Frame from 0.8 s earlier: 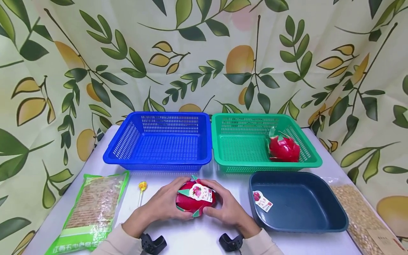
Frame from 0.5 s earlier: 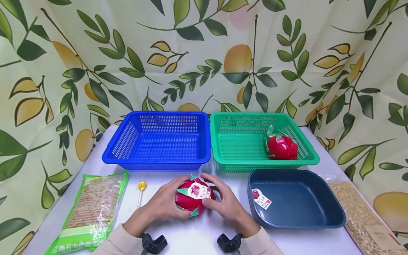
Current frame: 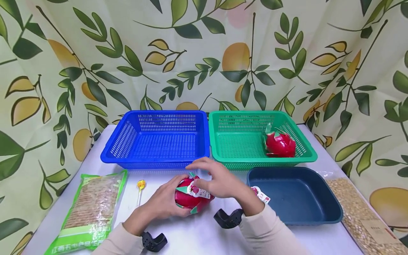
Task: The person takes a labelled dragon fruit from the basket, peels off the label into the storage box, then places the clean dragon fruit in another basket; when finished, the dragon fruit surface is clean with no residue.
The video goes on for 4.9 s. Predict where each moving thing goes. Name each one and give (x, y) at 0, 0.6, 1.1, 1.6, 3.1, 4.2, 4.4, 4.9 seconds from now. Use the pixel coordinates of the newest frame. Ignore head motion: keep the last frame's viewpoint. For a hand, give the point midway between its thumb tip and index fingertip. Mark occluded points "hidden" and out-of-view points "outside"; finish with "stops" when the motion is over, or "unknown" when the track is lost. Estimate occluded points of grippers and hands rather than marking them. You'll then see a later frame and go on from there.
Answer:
white fruit label sticker: (199, 191) (200, 191) (200, 192) (204, 192) (280, 197) (276, 195) stops
right hand: (191, 178) (193, 188) (197, 188) (203, 188) (280, 194) (277, 197) (276, 195) (286, 185)

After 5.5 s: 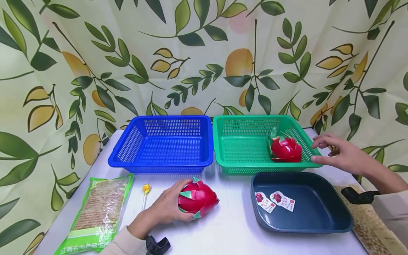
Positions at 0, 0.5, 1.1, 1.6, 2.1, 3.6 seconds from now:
red dragon fruit: (198, 199) (197, 199) (197, 199) (204, 195) (213, 169) (258, 151)
left hand: (195, 200) (196, 200) (196, 201) (202, 196) (211, 168) (257, 151)

